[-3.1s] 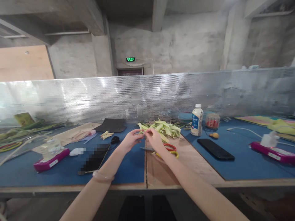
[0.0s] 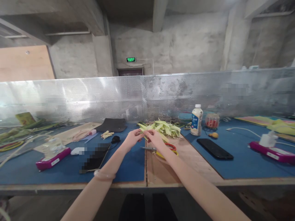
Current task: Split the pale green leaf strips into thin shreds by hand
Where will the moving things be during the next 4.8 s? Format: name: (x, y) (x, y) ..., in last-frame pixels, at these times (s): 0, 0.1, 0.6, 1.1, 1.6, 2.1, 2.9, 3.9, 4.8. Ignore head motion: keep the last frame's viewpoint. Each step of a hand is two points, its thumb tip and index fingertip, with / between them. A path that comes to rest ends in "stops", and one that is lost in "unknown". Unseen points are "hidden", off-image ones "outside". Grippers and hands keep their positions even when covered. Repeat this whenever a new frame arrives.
left hand: (146, 134)/(146, 133) (146, 134)/(146, 133) (143, 133)/(143, 131) (142, 134)/(142, 130) stops

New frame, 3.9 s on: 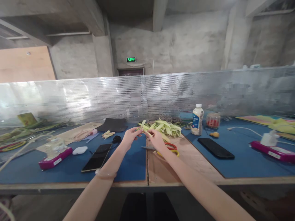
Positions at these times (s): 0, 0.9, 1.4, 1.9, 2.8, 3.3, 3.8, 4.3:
left hand: (143, 130)/(142, 128) (143, 129)/(142, 129) (144, 131)/(144, 131) (145, 133)/(144, 132) (145, 134)/(145, 131) (145, 134)/(144, 131) (142, 131)/(141, 130) (146, 137)/(146, 135)

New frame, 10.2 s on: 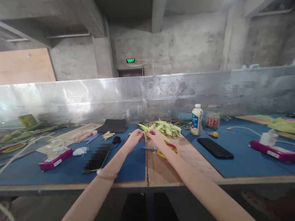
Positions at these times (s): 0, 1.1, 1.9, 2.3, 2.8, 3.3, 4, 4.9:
pale green leaf strip: (145, 134) (141, 131) (141, 130) (141, 130) (142, 130) (143, 131) (144, 130) (142, 128)

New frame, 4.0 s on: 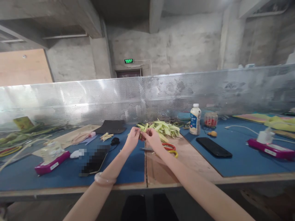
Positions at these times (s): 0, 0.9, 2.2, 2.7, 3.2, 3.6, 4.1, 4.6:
right hand: (143, 132)/(146, 132) (143, 133)/(142, 131) (143, 132)/(141, 128) (145, 131)/(143, 128) (147, 131)/(146, 128) (147, 130)/(146, 128) (147, 131)/(145, 128) (144, 132)/(141, 128)

